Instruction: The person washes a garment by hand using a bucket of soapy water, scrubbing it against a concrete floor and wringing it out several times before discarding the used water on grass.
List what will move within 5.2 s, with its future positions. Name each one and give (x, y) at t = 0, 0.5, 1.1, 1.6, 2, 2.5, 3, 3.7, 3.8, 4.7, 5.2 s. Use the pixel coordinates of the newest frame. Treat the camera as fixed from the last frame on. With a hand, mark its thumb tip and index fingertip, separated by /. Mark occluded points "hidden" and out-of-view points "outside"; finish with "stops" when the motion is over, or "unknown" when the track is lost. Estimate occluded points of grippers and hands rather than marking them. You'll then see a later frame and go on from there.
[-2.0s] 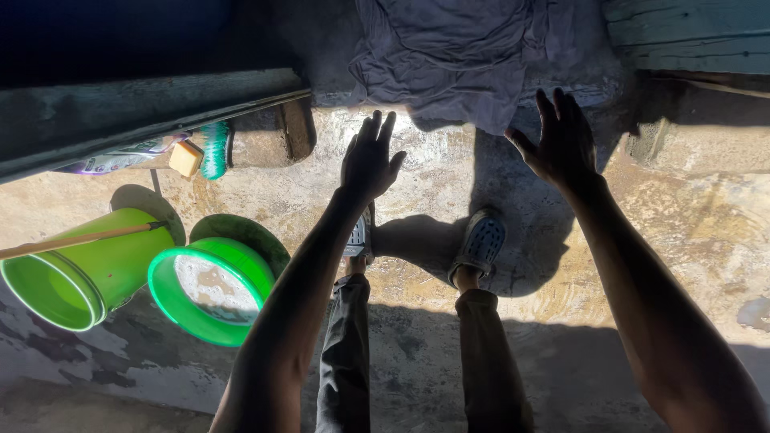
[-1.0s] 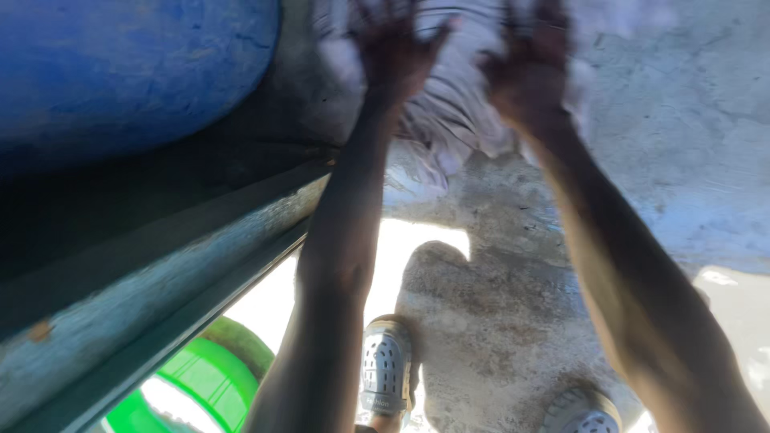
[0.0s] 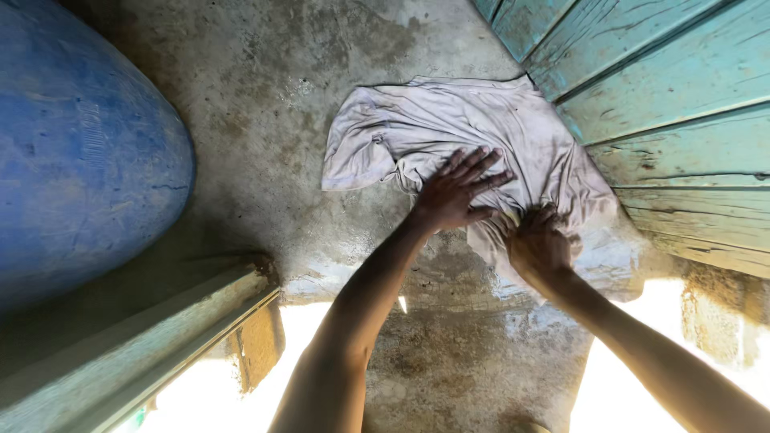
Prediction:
pale lilac-grey garment: (481, 150) (423, 138) (471, 171) (503, 203) (434, 202) (509, 219) (535, 254) (634, 379) (619, 399) outside outside
left hand: (495, 212)/(510, 170) (430, 197)/(393, 170) (527, 218)/(535, 177) (480, 272)/(491, 236) (399, 237)/(390, 201) (551, 294)/(554, 266) (502, 275)/(510, 245) (569, 398)/(597, 385) (557, 394)/(584, 391) outside outside
right hand: (512, 219)/(538, 196) (447, 181)/(457, 140) (550, 218)/(598, 195) (506, 312)/(536, 279) (453, 231)/(461, 190) (630, 285)/(648, 264) (537, 352)/(567, 329) outside outside outside outside

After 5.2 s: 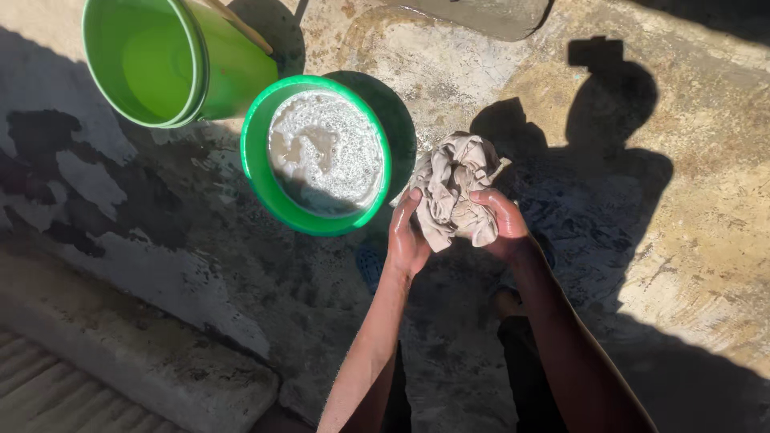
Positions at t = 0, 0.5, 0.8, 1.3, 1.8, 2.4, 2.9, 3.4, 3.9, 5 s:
pale lilac-grey garment: (455, 190) (278, 160) (302, 159) (341, 160) (273, 200) (234, 197) (212, 248) (228, 226) (201, 235) (140, 249)
left hand: (414, 192)/(430, 174) (266, 190)/(265, 181) (314, 195)/(305, 189) (354, 197)/(341, 189) (289, 232)/(281, 215) (258, 187)/(274, 181) (210, 241)/(236, 228) (240, 213)/(268, 200) (246, 250)/(231, 233) (183, 214)/(177, 207)
right hand: (479, 196)/(456, 187) (331, 157)/(335, 142) (343, 168)/(340, 160) (387, 187)/(387, 172) (313, 163)/(304, 172) (266, 218)/(270, 213) (225, 180)/(230, 189) (242, 233)/(246, 223) (227, 214)/(235, 219) (169, 269)/(199, 249)

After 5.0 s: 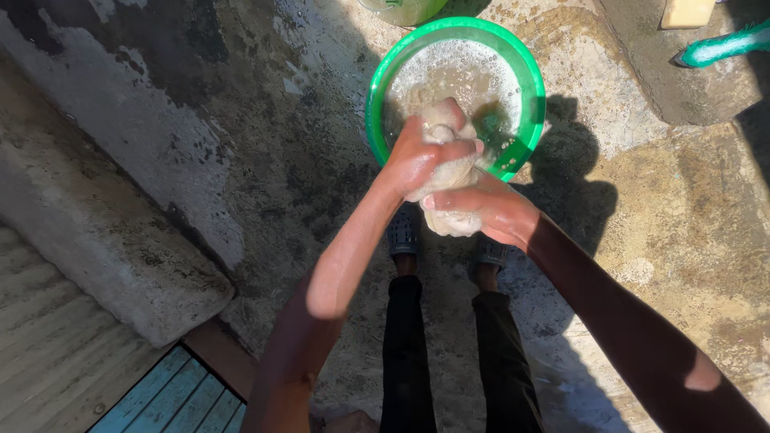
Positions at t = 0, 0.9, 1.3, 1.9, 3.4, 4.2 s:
pale lilac-grey garment: (445, 168) (499, 117) (598, 109) (600, 91) hidden hidden
green plastic basin: (456, 105) (456, 105) (456, 105) (456, 105) (232, 35) hidden
left hand: (476, 147)/(461, 131) (505, 122)/(493, 106) (508, 134)/(511, 127) (478, 135)/(479, 114) (36, 17)/(86, 60) unknown
right hand: (440, 199)/(421, 178) (471, 154)/(484, 133) (569, 136)/(604, 116) (500, 136)/(512, 110) outside unknown

